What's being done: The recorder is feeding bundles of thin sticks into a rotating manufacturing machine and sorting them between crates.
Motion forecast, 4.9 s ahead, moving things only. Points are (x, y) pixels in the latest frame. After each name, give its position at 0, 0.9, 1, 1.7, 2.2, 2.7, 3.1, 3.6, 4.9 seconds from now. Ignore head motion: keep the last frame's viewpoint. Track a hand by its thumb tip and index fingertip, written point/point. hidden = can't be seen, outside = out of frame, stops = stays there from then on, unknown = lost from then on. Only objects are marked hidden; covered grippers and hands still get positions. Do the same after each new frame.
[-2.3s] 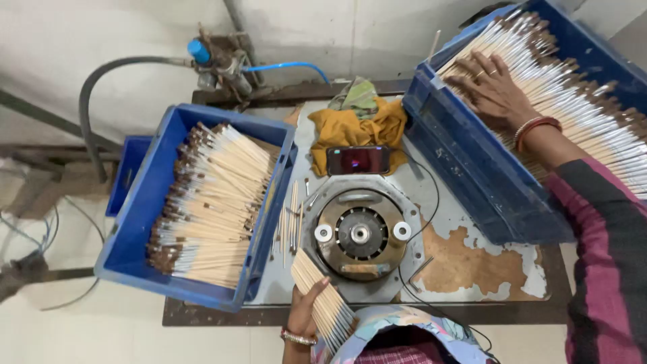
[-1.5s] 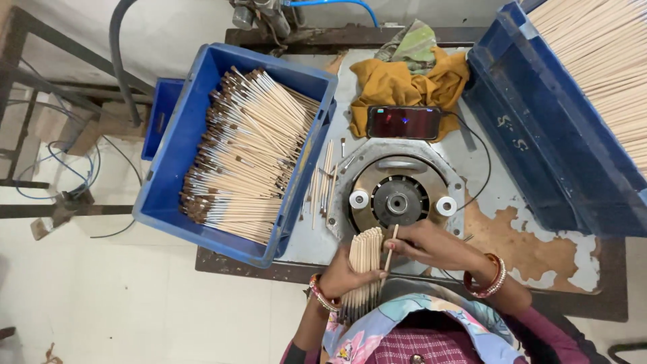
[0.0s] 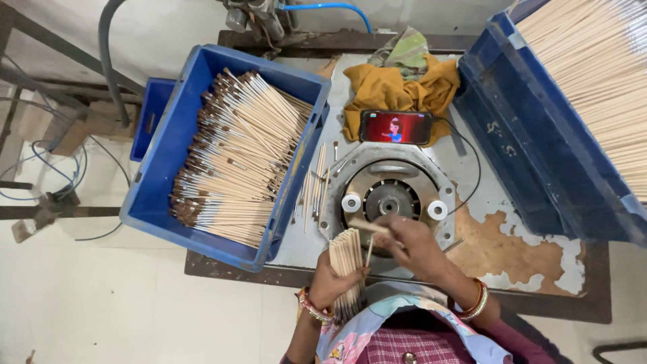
small bunch of wooden paintbrushes: (376, 229) (368, 238) (380, 243) (384, 227) (392, 210) (392, 241) (389, 215) (418, 214) (389, 211)
left hand: (364, 270)/(359, 248) (363, 265)/(355, 245) (368, 267)/(361, 244) (360, 267)/(355, 247) (340, 253)/(343, 249) (366, 267)/(362, 249) (341, 258)/(340, 253) (361, 258)/(356, 242) (348, 263)/(346, 254)
right hand: (394, 222)/(387, 219) (381, 240)/(379, 227) (384, 254)/(384, 243) (391, 227)/(387, 220) (407, 215)/(398, 198) (397, 251)/(393, 241) (404, 216)/(396, 203) (411, 241)/(399, 226) (400, 216)/(393, 206)

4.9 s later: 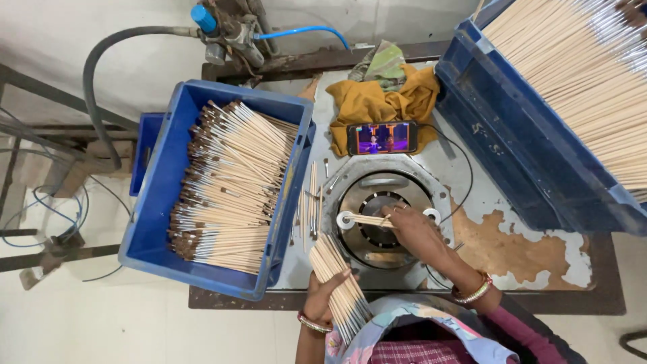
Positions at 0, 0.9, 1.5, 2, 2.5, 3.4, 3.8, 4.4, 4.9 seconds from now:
small bunch of wooden paintbrushes: (382, 221) (380, 228) (382, 223) (390, 247) (381, 224) (385, 228) (397, 220) (371, 268) (383, 228)
left hand: (346, 277)/(344, 267) (348, 280)/(345, 268) (335, 267)/(337, 261) (364, 273)/(362, 261) (345, 274)/(343, 268) (350, 276)/(344, 264) (348, 266)/(348, 262) (366, 281)/(360, 264) (340, 277)/(340, 269)
right hand: (393, 225)/(385, 216) (391, 231)/(383, 220) (398, 228)/(388, 208) (394, 266)/(384, 254) (391, 228)/(385, 219) (390, 231)/(382, 218) (412, 222)/(403, 211) (377, 270)/(368, 251) (397, 228)/(387, 211)

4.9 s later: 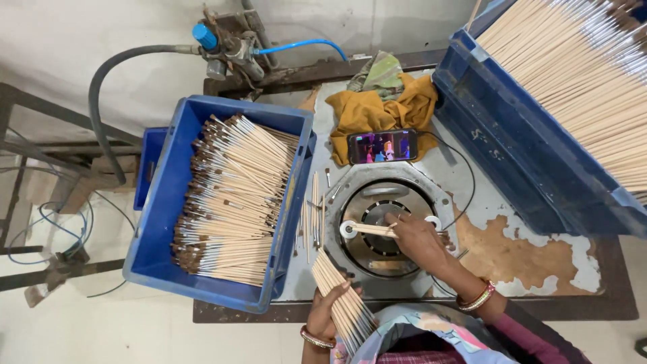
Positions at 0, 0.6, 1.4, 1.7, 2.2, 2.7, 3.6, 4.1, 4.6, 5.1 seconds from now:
large bundle of wooden paintbrushes: (342, 301) (347, 291) (348, 288) (343, 295) (349, 284) (346, 289) (351, 282) (357, 283) (357, 283) (337, 291)
small bunch of wooden paintbrushes: (384, 232) (398, 230) (404, 226) (383, 228) (402, 225) (384, 245) (394, 225) (395, 234) (396, 233) (412, 270)
left hand: (342, 282)/(342, 273) (349, 271)/(351, 268) (353, 274)/(353, 270) (348, 282)/(348, 273) (354, 270)/(353, 264) (361, 279)/(355, 267) (364, 275)/(358, 262) (374, 279)/(364, 263) (375, 279)/(364, 264) (344, 280)/(344, 272)
right hand: (398, 231)/(387, 214) (412, 225)/(400, 210) (409, 231)/(400, 217) (397, 233)/(388, 217) (407, 231)/(402, 219) (378, 257)/(382, 223) (387, 239)/(383, 223) (377, 242)/(385, 244) (379, 245)/(385, 251) (394, 286)/(393, 281)

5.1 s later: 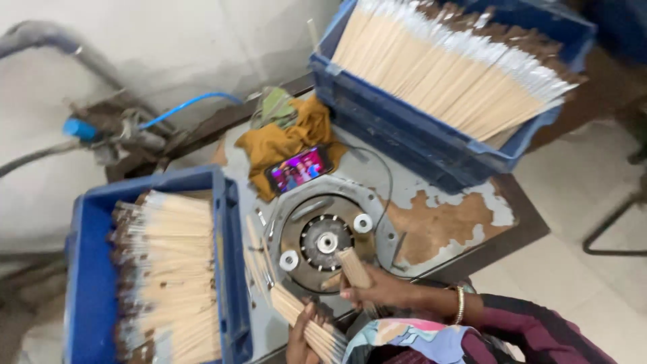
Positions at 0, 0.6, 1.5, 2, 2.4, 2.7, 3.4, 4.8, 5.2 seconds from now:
large bundle of wooden paintbrushes: (308, 324) (309, 306) (136, 332) (154, 329) (156, 343) (149, 344) (130, 343) (302, 333) (294, 335)
small bunch of wooden paintbrushes: (357, 275) (443, 40) hidden hidden hidden hidden hidden hidden hidden
left hand: (311, 311)/(310, 302) (313, 294)/(305, 288) (148, 318)/(132, 303) (162, 320)/(165, 293) (195, 338)/(187, 315) (185, 331)/(176, 314) (149, 320)/(126, 323) (306, 313)/(301, 295) (304, 315)/(293, 293)
right hand: (344, 298)/(345, 293) (416, 76)/(417, 58) unknown

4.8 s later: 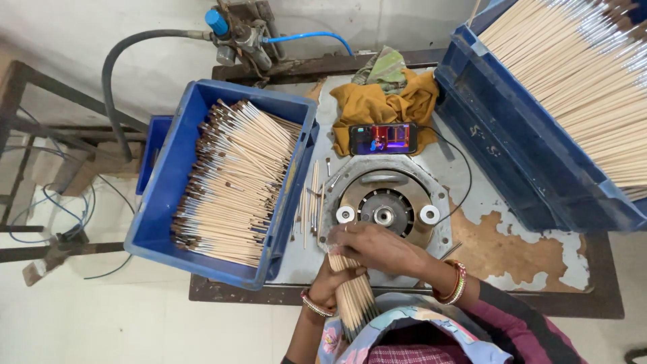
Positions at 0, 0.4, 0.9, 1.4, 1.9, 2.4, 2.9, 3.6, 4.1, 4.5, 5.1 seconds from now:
large bundle of wooden paintbrushes: (351, 286) (347, 284) (331, 280) (341, 288) (347, 273) (341, 283) (340, 267) (349, 273) (341, 281) (345, 276) (344, 274)
small bunch of wooden paintbrushes: hidden hidden (427, 196) (392, 214) (388, 230) (382, 216) (417, 215) (372, 253) (384, 217) (386, 243) (383, 230)
left hand: (357, 271)/(356, 254) (358, 271)/(354, 247) (327, 250)/(326, 244) (344, 271)/(339, 252) (358, 263)/(351, 239) (342, 264)/(338, 254) (345, 251)/(340, 241) (364, 267)/(361, 240) (342, 264)/(338, 254) (357, 263)/(355, 244) (357, 266)/(348, 243)
right hand: (340, 260)/(332, 243) (340, 256)/(331, 236) (439, 191)/(432, 194) (388, 218)/(387, 213) (393, 245)/(392, 237) (392, 218)/(390, 214) (403, 230)/(395, 213) (382, 256)/(380, 247) (396, 222)/(388, 209) (397, 244)/(391, 232) (387, 238)/(376, 225)

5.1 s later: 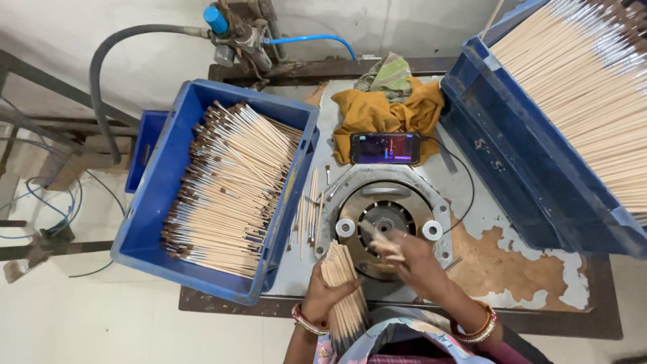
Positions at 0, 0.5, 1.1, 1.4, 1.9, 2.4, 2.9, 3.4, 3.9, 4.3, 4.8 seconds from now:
small bunch of wooden paintbrushes: (387, 248) (384, 229) (405, 225) (380, 232) (410, 228) (382, 243) (382, 228) (375, 268) (381, 233) (389, 256) (382, 229)
left hand: (358, 283)/(349, 259) (341, 274)/(337, 263) (352, 266)/(347, 251) (342, 277)/(340, 265) (351, 266)/(344, 250) (353, 279)/(346, 259) (335, 264)/(336, 259) (366, 281)/(363, 256) (343, 275)/(339, 264) (358, 272)/(351, 252) (346, 272)/(342, 260)
right hand: (390, 256)/(379, 242) (400, 235)/(394, 220) (409, 243)/(401, 228) (397, 234)/(389, 221) (407, 246)/(403, 234) (386, 253)/(376, 233) (400, 237)/(390, 218) (383, 272)/(382, 258) (395, 236)/(387, 225) (399, 260)/(395, 249) (395, 239)/(386, 221)

